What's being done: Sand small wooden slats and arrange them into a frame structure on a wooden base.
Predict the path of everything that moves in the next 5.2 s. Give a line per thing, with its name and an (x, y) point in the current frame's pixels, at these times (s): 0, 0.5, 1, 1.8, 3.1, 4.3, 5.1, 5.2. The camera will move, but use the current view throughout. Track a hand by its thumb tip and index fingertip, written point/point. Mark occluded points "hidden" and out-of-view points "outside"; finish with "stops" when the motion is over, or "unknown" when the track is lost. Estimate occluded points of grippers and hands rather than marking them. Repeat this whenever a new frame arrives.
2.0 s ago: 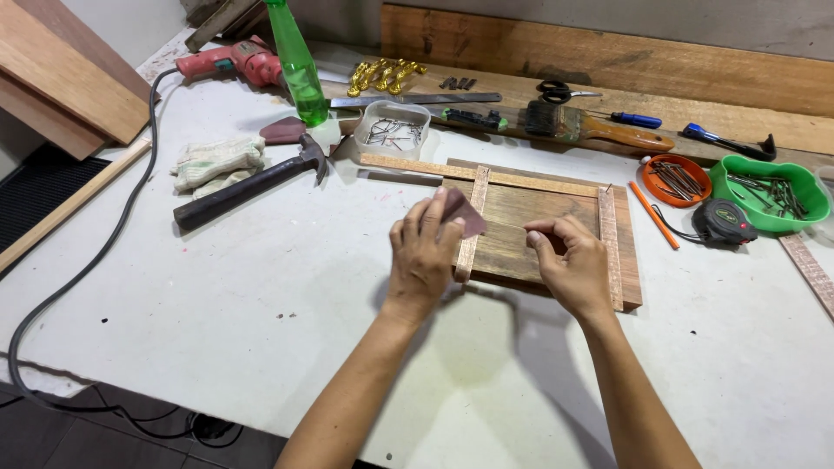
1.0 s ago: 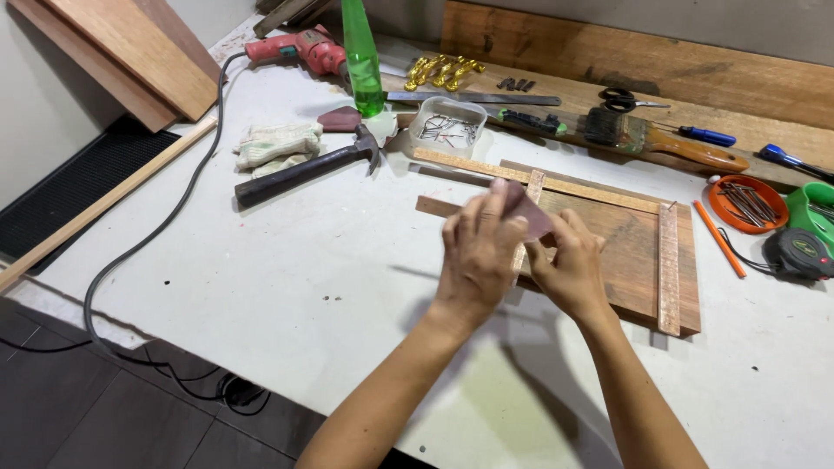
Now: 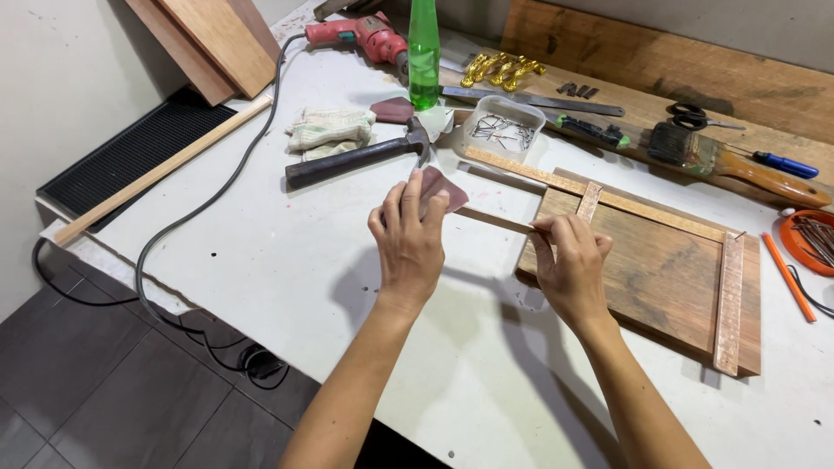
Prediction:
folded maroon sandpaper: (442, 190) (472, 205) (502, 212) (420, 190) (422, 187) (431, 194) (390, 204) (368, 210)
short pale wooden slat: (493, 219) (502, 220) (495, 216) (474, 218) (462, 176) (422, 202) (430, 211) (437, 211)
left hand: (433, 215)/(444, 196) (468, 228)/(476, 216) (491, 236)/(504, 222) (416, 213)/(421, 198) (417, 216)/(421, 193) (417, 207)/(420, 195) (379, 223)/(386, 210) (360, 228)/(369, 215)
right hand: (528, 237)/(536, 230) (521, 240)/(533, 223) (519, 240)/(529, 226) (498, 234)/(510, 227) (441, 192)/(444, 181) (469, 193)/(451, 201) (469, 199)/(452, 205) (472, 200)/(454, 206)

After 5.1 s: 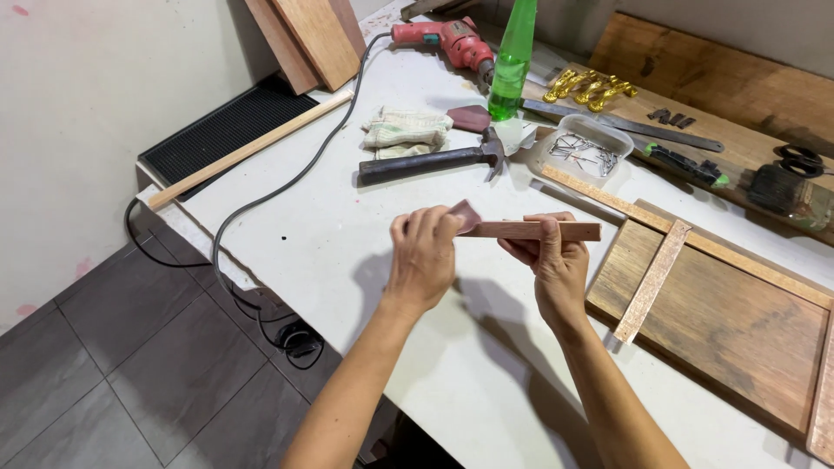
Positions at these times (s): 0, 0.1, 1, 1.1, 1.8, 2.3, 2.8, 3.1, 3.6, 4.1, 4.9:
folded maroon sandpaper: (464, 215) (440, 218) (480, 228) (481, 239) (403, 232) (322, 194) (265, 162) (265, 164) (285, 147) (406, 135) (469, 105)
short pale wooden slat: (511, 229) (517, 230) (514, 244) (510, 246) (417, 231) (331, 187) (270, 157) (269, 158) (262, 176) stops
left hand: (450, 232)/(460, 221) (429, 235)/(441, 223) (488, 266)/(475, 203) (478, 259)/(485, 218) (398, 243)/(401, 219) (310, 212)/(314, 176) (255, 177)/(255, 141) (254, 178)/(255, 146) (280, 159)/(267, 125) (392, 142)/(396, 121) (459, 119)/(468, 99)
right hand: (551, 221)/(529, 224) (555, 223)/(531, 225) (548, 231)/(544, 222) (539, 234)/(553, 221) (437, 243)/(412, 225) (358, 193)/(323, 180) (295, 158)/(264, 147) (288, 161)/(260, 150) (299, 158)/(282, 125) (406, 145)/(404, 93) (470, 127)/(476, 98)

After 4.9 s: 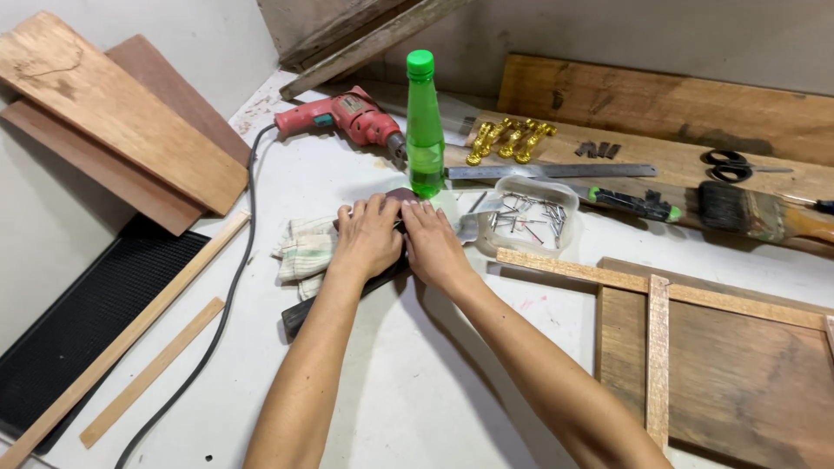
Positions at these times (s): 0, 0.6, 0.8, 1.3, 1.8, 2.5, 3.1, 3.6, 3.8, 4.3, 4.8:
folded maroon sandpaper: (399, 203) (382, 223) stops
short pale wooden slat: (154, 371) (154, 371) (154, 371) (154, 371) (154, 371) (154, 371) (154, 371) (154, 360) (153, 358) (266, 338) (461, 354)
left hand: (393, 231)/(397, 205) (450, 304)/(455, 261) (490, 368)/(499, 329) outside/(598, 457) outside/(539, 464) (282, 464)/(275, 439) (118, 419)/(119, 399) (110, 406)/(117, 382) (107, 409)/(116, 381) (218, 387)/(235, 358) (423, 392)/(443, 365)
right hand: (409, 238)/(406, 203) (461, 312)/(455, 272) (506, 380)/(502, 342) outside outside/(554, 457) (306, 455)/(282, 426) (163, 396)/(122, 387) (153, 374)/(125, 374) (158, 371)/(118, 373) (280, 363)/(240, 353) (482, 388)/(450, 367)

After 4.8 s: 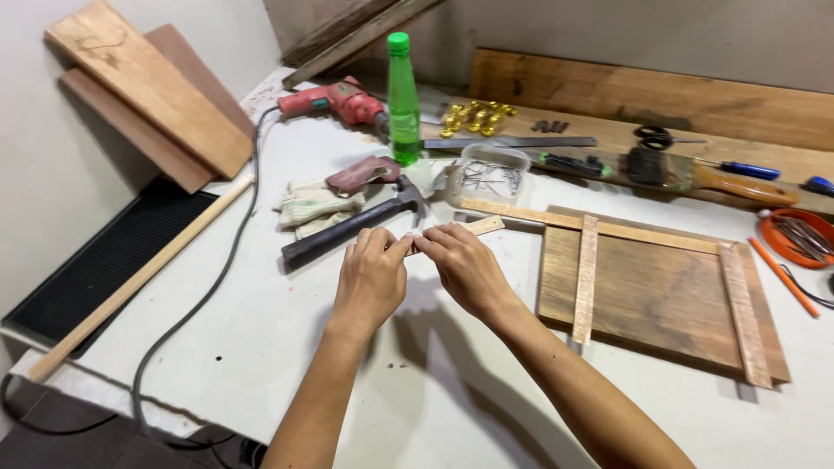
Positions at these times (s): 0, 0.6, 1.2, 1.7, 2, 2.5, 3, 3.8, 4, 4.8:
short pale wooden slat: (427, 242) (611, 286) (685, 319) (696, 327) (702, 321) (698, 324) (717, 325) (696, 319) (698, 315) (721, 319)
left hand: (398, 259)/(412, 239) (575, 291)/(591, 272) (651, 318)/(669, 305) (627, 318)/(640, 295) (617, 359)/(629, 300) (607, 349)/(628, 294) (644, 361)/(648, 294) (609, 277)/(605, 261) (613, 274)/(607, 257) (670, 256)/(675, 250)
right hand: (441, 255)/(417, 237) (623, 303)/(606, 274) (693, 336)/(682, 310) (689, 344)/(688, 325) (706, 359)/(708, 333) (715, 370)/(739, 315) (753, 393)/(763, 319) (761, 312)/(778, 293) (766, 310)/(782, 290) (754, 273)/(786, 255)

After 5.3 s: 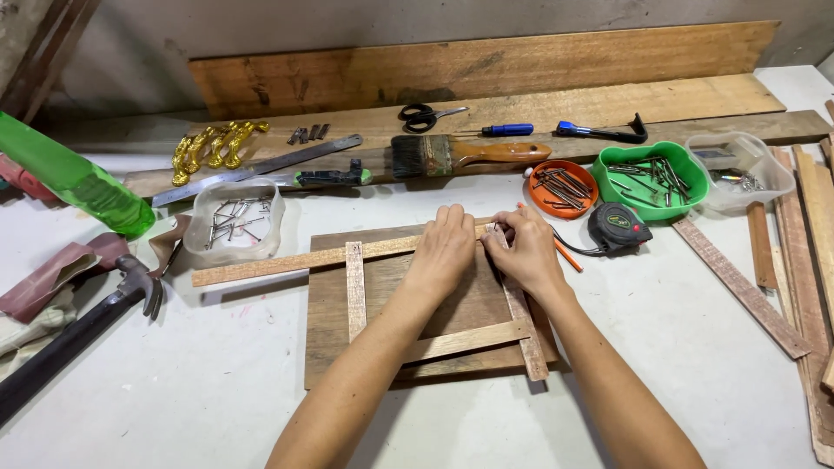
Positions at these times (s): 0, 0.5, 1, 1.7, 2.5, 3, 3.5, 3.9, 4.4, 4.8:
short pale wooden slat: (451, 343) (451, 343) (451, 343) (443, 340) (459, 357) stops
partial frame of three pinned wooden slats: (384, 248) (381, 243) (385, 231) (384, 239) (391, 234) (390, 230) (392, 230) stops
left hand: (456, 239)/(462, 231) (463, 231)/(465, 222) (452, 226)/(464, 208) (385, 423)/(378, 336) (381, 409)/(379, 373) (383, 406)/(382, 369) (378, 413)/(379, 363) (379, 408)/(377, 376) (381, 406)/(379, 377) (393, 408)/(383, 365)
right hand: (485, 236)/(494, 220) (490, 231)/(499, 210) (487, 225)/(503, 203) (456, 354)/(448, 330) (476, 377)/(465, 351) (471, 384)/(451, 363) (478, 386)/(455, 368) (476, 385)/(453, 368) (474, 390)/(452, 369) (468, 395)/(450, 369)

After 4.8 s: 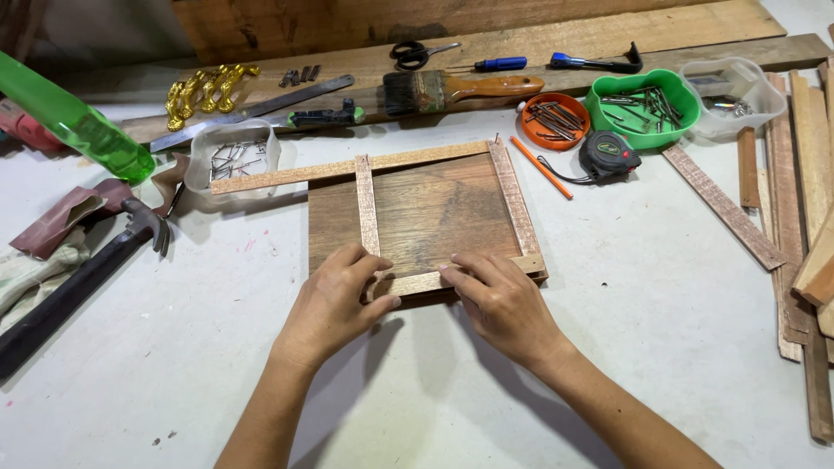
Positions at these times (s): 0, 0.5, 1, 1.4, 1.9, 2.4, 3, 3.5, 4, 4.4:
left hand: (394, 305)/(384, 270) (469, 262)/(470, 243) (437, 205)/(434, 193) (291, 182)/(288, 176) (189, 125)/(202, 118) (227, 137)/(232, 133) (227, 142)/(230, 142) (236, 142)/(241, 140) (226, 139)/(232, 134) (225, 149)/(231, 143)
right hand: (462, 293)/(446, 270) (492, 272)/(485, 243) (454, 215)/(443, 189) (309, 190)/(294, 171) (222, 125)/(204, 116) (248, 120)/(234, 122) (248, 136)/(238, 139) (250, 135)/(246, 135) (249, 124)/(239, 126) (254, 126)/(241, 127)

